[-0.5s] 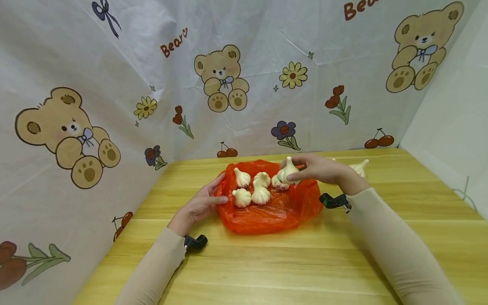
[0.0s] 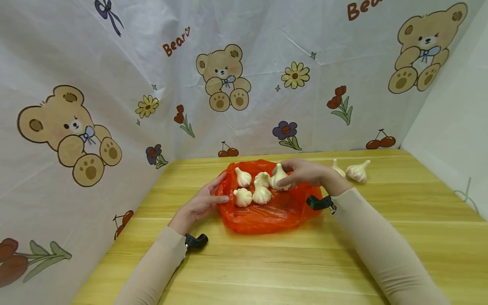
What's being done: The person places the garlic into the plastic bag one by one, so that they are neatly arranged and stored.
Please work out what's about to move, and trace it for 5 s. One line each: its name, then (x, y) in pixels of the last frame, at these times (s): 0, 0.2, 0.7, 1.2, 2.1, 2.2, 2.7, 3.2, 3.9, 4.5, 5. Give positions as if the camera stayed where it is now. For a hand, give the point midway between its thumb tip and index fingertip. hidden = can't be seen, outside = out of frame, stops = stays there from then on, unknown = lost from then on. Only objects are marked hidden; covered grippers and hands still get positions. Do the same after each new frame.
white garlic bulb: (280, 178) (280, 180) (281, 191) (281, 196) stops
right hand: (279, 182) (280, 183) (281, 186) (284, 190) (287, 182) (288, 180) (308, 168) (338, 159) (362, 153) (366, 159) (358, 169)

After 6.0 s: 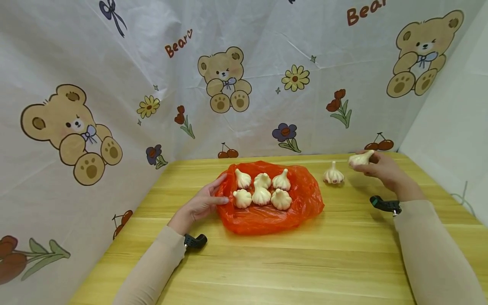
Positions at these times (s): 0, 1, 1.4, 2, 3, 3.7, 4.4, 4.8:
white garlic bulb: (360, 160) (328, 152) (313, 153) (301, 159) (265, 177) (252, 197) (251, 206) (251, 208)
right hand: (357, 160) (327, 152) (312, 155) (300, 161) (265, 182) (254, 200) (256, 208) (256, 206)

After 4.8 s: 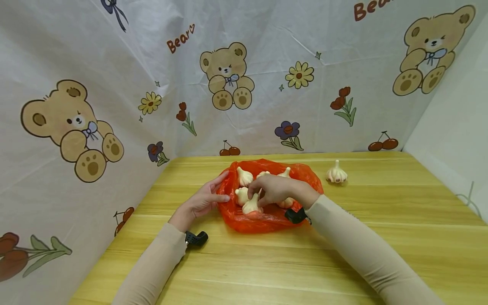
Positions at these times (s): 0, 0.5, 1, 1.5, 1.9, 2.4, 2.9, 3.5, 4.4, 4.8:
white garlic bulb: (336, 174) (336, 174) (336, 174) (336, 174) (336, 174) (336, 174) (336, 174) (336, 173) (340, 170) (337, 162)
right hand: (258, 205) (259, 199) (269, 190) (287, 177) (309, 165) (327, 159) (339, 156) (335, 169) (337, 169) (333, 162)

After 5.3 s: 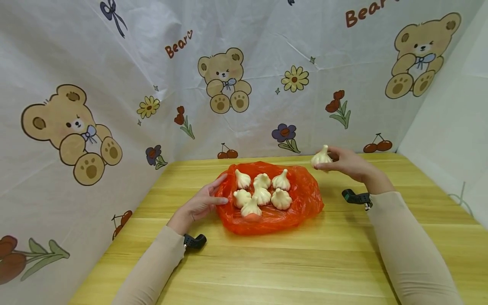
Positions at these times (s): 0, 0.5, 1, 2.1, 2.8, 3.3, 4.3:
white garlic bulb: (322, 158) (309, 160) (291, 173) (274, 200) (272, 202) (270, 206) (271, 206)
left hand: (230, 187) (231, 187) (231, 187) (231, 187) (232, 188) (232, 188) (222, 180)
right hand: (320, 161) (308, 164) (292, 177) (275, 204) (274, 205) (274, 202) (284, 190)

